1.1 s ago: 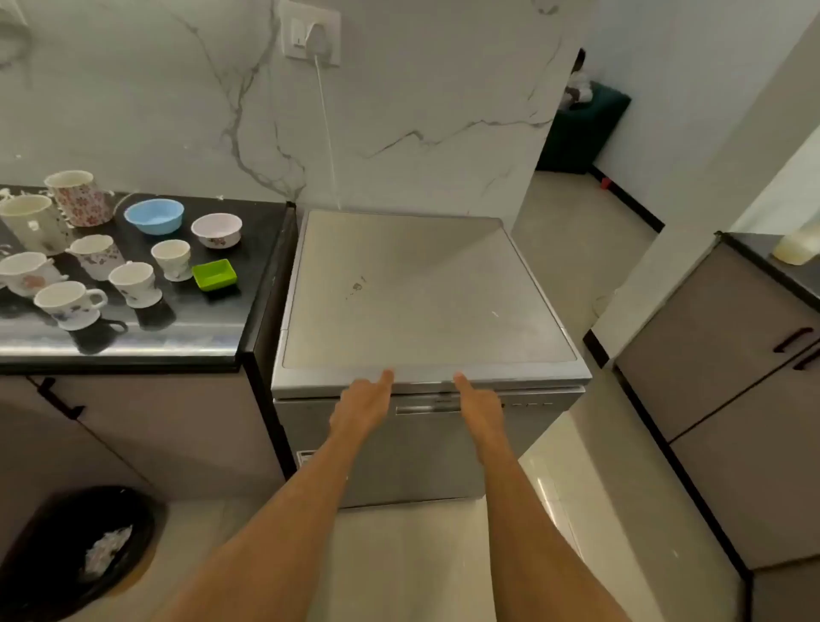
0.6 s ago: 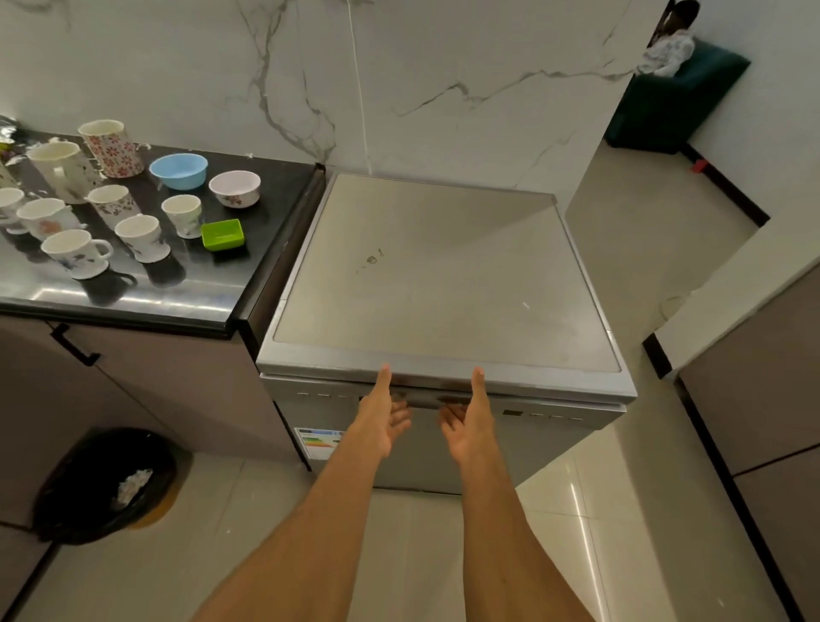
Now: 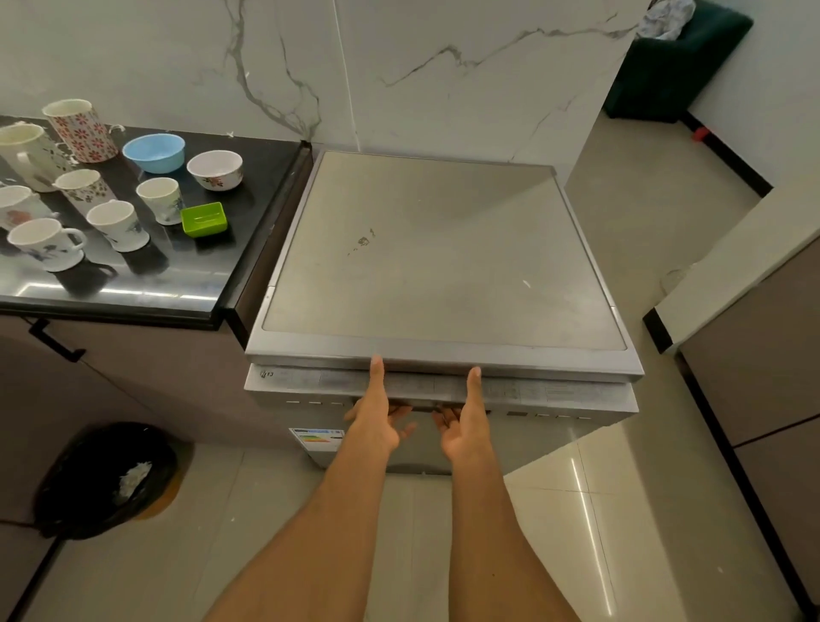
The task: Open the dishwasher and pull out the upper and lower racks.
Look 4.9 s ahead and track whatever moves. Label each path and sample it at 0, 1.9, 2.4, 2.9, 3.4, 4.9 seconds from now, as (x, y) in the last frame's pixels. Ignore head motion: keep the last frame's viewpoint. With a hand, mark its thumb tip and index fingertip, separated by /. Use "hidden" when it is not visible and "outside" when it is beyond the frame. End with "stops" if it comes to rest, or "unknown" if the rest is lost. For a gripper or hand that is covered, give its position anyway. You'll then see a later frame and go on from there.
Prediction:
silver dishwasher door: (429, 426) outside (412, 613) (411, 595) (411, 603) (422, 594)
left hand: (384, 352)/(384, 389) outside outside outside outside outside
right hand: (468, 367)/(453, 391) outside outside outside outside outside

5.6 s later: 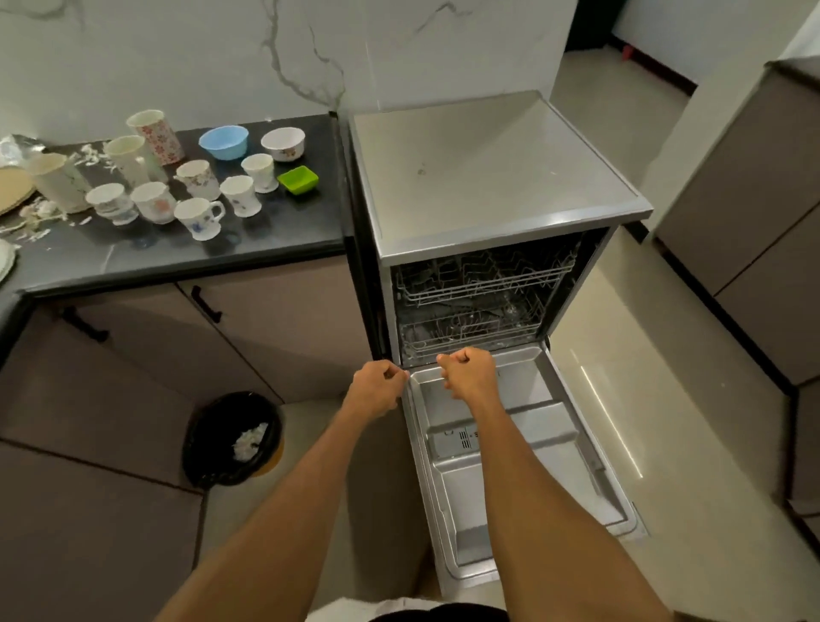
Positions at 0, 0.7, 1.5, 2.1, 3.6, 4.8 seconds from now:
lower wire dishwasher rack: (468, 327) (468, 327) (465, 308) (477, 347) (499, 414) (504, 423)
left hand: (405, 370)/(404, 379) (442, 338)/(442, 346) (446, 351)/(448, 341) (459, 394)/(463, 396) (500, 472)/(503, 471) (444, 291)/(458, 305)
right hand: (440, 357)/(446, 367) (471, 337)/(472, 343) (473, 351)/(475, 328) (486, 395)/(488, 392) (531, 509)/(529, 502) (481, 286)/(479, 289)

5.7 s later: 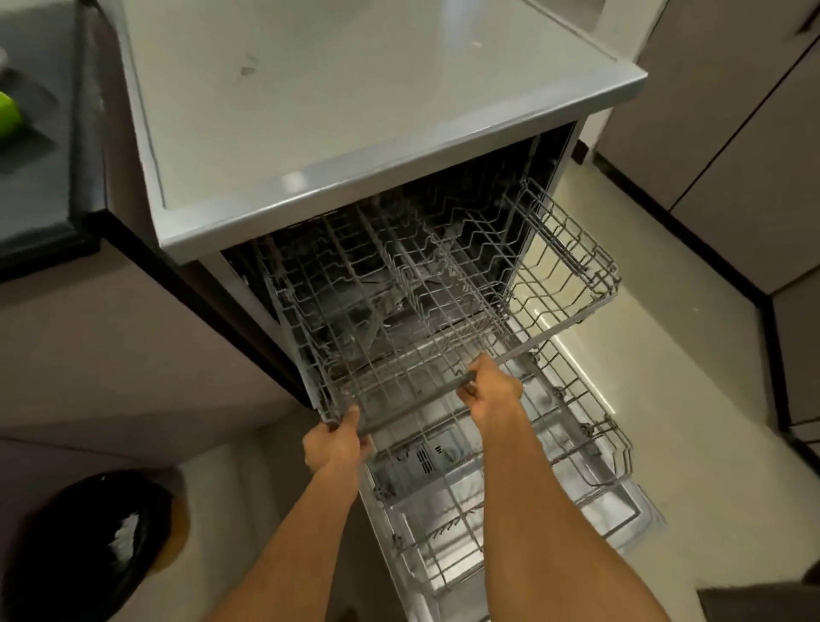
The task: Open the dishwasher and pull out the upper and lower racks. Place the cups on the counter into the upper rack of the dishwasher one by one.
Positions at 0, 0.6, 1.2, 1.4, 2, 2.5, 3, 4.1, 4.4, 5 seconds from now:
upper wire dishwasher rack: (429, 301) (444, 329) (467, 366) (470, 379) (477, 384) (497, 370) stops
left hand: (359, 411)/(356, 424) (351, 455)/(353, 454) (345, 504)/(355, 504) (353, 530)/(363, 528) (356, 536)/(359, 551) (199, 447)/(211, 462) outside outside outside outside
right hand: (467, 369)/(472, 372) (497, 425)/(499, 425) (527, 511)/(535, 501) (542, 531)/(547, 521) (558, 546)/(569, 554) (422, 445)/(414, 458) outside outside outside outside

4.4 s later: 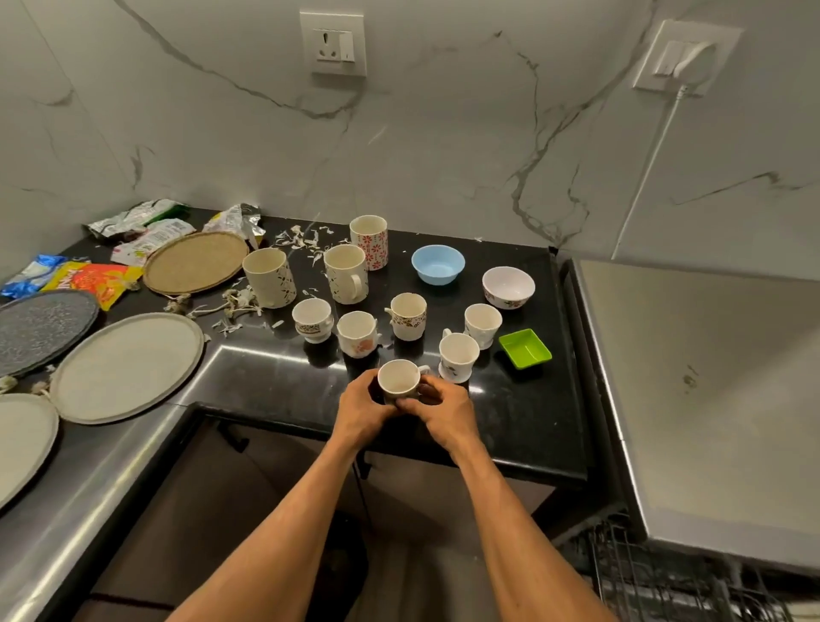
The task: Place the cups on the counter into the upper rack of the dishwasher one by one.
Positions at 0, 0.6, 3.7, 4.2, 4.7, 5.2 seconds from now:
small white patterned teacup: (398, 382) (531, 510) hidden (683, 566) stops
left hand: (406, 407)/(392, 372) (548, 551)/(530, 508) unknown
right hand: (400, 405)/(410, 377) (530, 542)/(553, 522) unknown

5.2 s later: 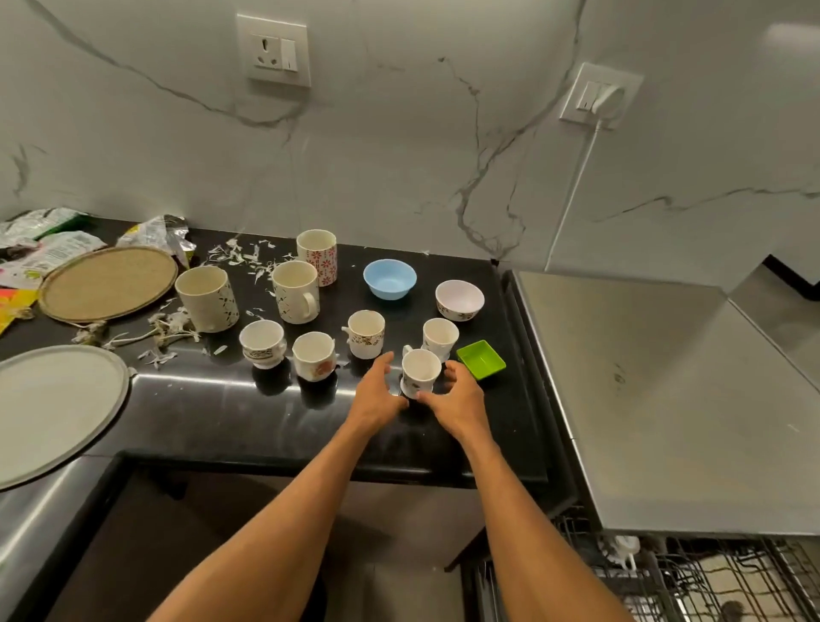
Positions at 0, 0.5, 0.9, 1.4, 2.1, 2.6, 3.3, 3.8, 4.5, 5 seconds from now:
small white teacup with dark floral print: (419, 372) (434, 379) (545, 418) (747, 566) (685, 592) (652, 591) (654, 591) (643, 589) stops
left hand: (408, 406)/(392, 357) (427, 403)/(420, 364) (546, 457)/(541, 394) (763, 619)/(745, 531) (707, 614)/(675, 590) (659, 591)/(650, 576) (653, 588)/(647, 573) (639, 592)/(639, 574) (681, 609)/(680, 590) (556, 561)/(556, 544)
right hand: (413, 395)/(441, 365) (423, 392)/(444, 367) (541, 426)/(559, 418) (766, 577)/(778, 584) (686, 619)/(685, 598) (661, 602)/(655, 599) (667, 598)/(658, 603) (652, 600)/(643, 602) (685, 601)/(684, 599) (574, 583)/(568, 579)

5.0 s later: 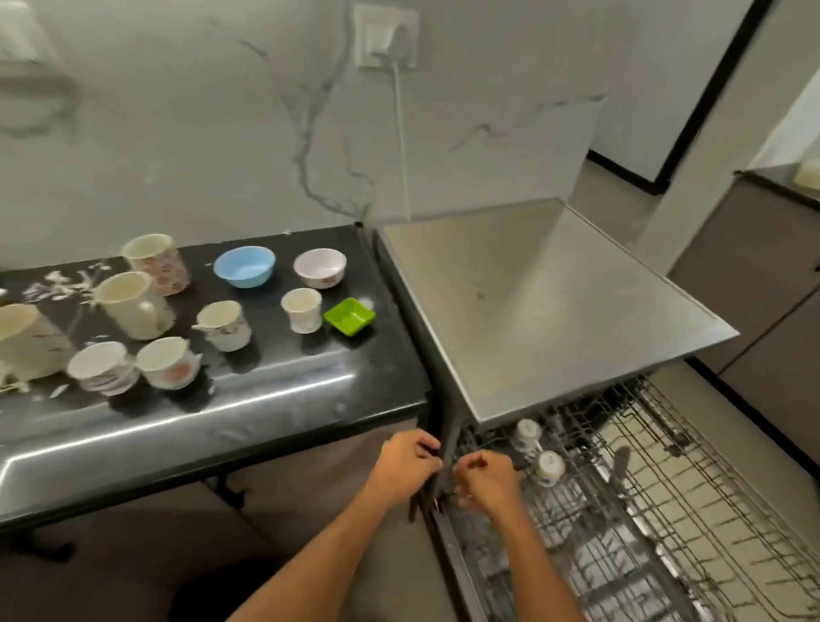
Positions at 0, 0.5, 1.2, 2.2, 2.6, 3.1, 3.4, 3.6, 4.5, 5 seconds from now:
small white teacup: (302, 310) (302, 310) (305, 309) (350, 365) (470, 441) (592, 488) (600, 497) (587, 501) (571, 495) (568, 495)
left hand: (439, 465)/(440, 451) (295, 399)/(288, 377) (303, 330)/(279, 297) (356, 387)/(350, 367) (475, 458)/(467, 461) (608, 497)/(573, 474) (607, 508)/(581, 488) (593, 505)/(575, 498) (581, 494)/(574, 489) (570, 502)/(571, 490)
right hand: (462, 477)/(457, 476) (310, 396)/(313, 387) (300, 323)/(318, 288) (339, 385)/(355, 354) (464, 475)/(493, 435) (591, 525)/(610, 488) (596, 514)/(607, 498) (585, 509)/(591, 505) (578, 494)/(575, 509) (571, 488)/(571, 510)

